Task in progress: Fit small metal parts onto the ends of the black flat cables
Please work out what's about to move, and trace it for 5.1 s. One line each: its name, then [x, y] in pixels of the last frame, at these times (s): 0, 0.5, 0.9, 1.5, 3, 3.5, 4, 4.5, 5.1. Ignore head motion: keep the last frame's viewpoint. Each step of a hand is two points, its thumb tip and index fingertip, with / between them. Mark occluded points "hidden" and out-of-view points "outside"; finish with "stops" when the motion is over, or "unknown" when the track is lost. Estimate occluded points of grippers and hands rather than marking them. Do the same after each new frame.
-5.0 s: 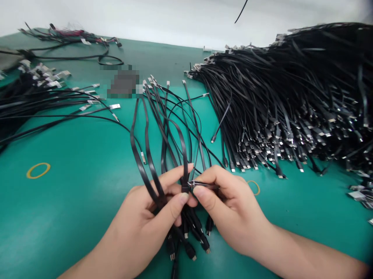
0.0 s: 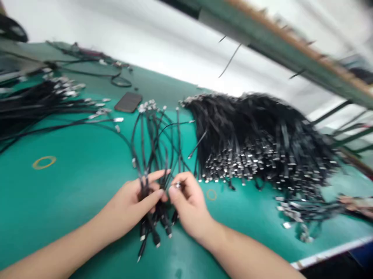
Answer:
bunch of black flat cables: [154, 163] [153, 161] [148, 165] [162, 169] [166, 159] [162, 160] [160, 164] [156, 161] [157, 162]
metal nail clipper: [178, 185] [176, 185] [165, 198] [164, 204] [183, 180] [186, 177] [181, 179] [171, 185] [170, 187]
left hand: [165, 190]/[166, 174] [166, 188]/[163, 173] [140, 168]/[135, 173] [156, 183]/[156, 176] [165, 198]/[167, 182] [166, 199]/[161, 196] [165, 189]/[159, 186] [164, 187]/[157, 185] [163, 189]/[156, 188]
right hand: [170, 187]/[171, 188] [163, 188]/[161, 186] [156, 209]/[155, 210] [154, 215]/[145, 215] [173, 181]/[167, 180] [177, 176]/[173, 177] [174, 181]/[170, 182] [169, 185]/[167, 192] [168, 187]/[167, 196]

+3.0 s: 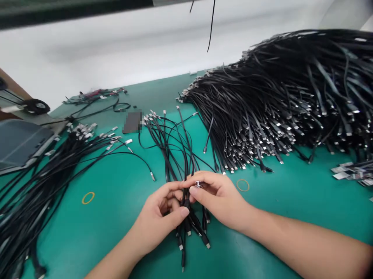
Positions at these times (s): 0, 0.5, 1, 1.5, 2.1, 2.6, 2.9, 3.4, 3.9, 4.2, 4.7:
bunch of black flat cables: [178, 167] [175, 168] [175, 172] [172, 171] [174, 171] [174, 173] [174, 172] [174, 173] [175, 172] [169, 172] [176, 171]
metal nail clipper: [200, 185] [203, 180] [200, 183] [194, 191] [194, 194] [193, 193] [194, 193] [195, 196] [200, 179] [203, 180] [194, 191]
left hand: [189, 209]/[188, 189] [191, 208]/[186, 205] [187, 197]/[181, 195] [186, 196]/[179, 195] [186, 198]/[179, 198] [186, 197]/[180, 197] [186, 198]/[180, 199] [187, 201]/[181, 201] [186, 200]/[180, 199] [178, 190]/[180, 189] [186, 199]/[188, 177]
right hand: [188, 191]/[183, 190] [192, 183]/[190, 184] [192, 188]/[190, 189] [190, 192]/[191, 199] [189, 195]/[192, 203] [188, 194]/[191, 204] [188, 195]/[192, 205] [190, 196]/[194, 207] [197, 181]/[196, 185] [202, 184]/[196, 181] [190, 193]/[189, 198]

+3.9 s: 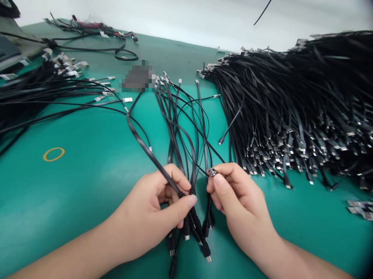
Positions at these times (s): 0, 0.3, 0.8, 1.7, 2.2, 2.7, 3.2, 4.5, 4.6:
bunch of black flat cables: [182, 155] [178, 152] [185, 154] [180, 169] [176, 174] [176, 174] [180, 172] [179, 156] [171, 158]
metal nail clipper: [214, 173] [225, 177] [204, 186] [238, 233] [259, 262] [277, 249] [293, 237] stops
left hand: [194, 196]/[186, 192] [189, 181]/[191, 180] [197, 196]/[200, 167] [153, 148]/[165, 166] [163, 153]/[167, 155] [127, 186]/[136, 170] [180, 152]/[182, 147] [207, 147]/[192, 139] [198, 144]/[181, 138]
right hand: [215, 176]/[209, 179] [229, 184]/[219, 176] [202, 189]/[198, 194] unknown

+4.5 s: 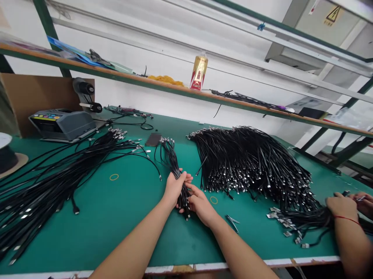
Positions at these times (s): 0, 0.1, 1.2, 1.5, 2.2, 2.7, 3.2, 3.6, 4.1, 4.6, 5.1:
left hand: [187, 171]/[182, 170] [184, 171]/[178, 169] [183, 173]/[182, 172] [182, 175]/[181, 169] [181, 172]/[183, 168] [179, 172]/[181, 168] [178, 172]/[181, 168] [177, 171]/[181, 169] [179, 171]/[182, 171] [178, 170]/[182, 171] [175, 169]/[181, 172]
right hand: [185, 198]/[182, 185] [185, 192]/[183, 185] [184, 202]/[179, 191] [182, 207]/[179, 190] [183, 205]/[184, 197] [185, 204]/[183, 193] [183, 205]/[182, 196] [189, 203]/[183, 191] [184, 203]/[178, 195] [182, 205]/[181, 193] [170, 218]/[171, 198]

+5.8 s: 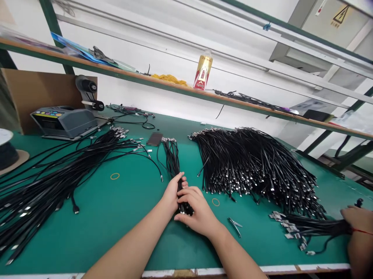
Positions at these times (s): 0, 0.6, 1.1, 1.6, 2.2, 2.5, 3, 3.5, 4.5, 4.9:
left hand: [183, 171]/[185, 177] [179, 171]/[182, 174] [171, 169]/[173, 167] [171, 168]/[174, 168] [176, 169]/[177, 170] [176, 169]/[178, 171] [179, 171]/[182, 173] [180, 171]/[183, 175] [182, 175]/[185, 176] [182, 175]/[185, 177]
right hand: [175, 218]/[177, 204] [180, 211]/[175, 207] [191, 203]/[187, 188] [180, 212]/[180, 193] [183, 213]/[179, 195] [182, 209]/[179, 194] [183, 206]/[179, 197] [189, 202]/[176, 199] [187, 204]/[176, 203] [184, 205]/[176, 202]

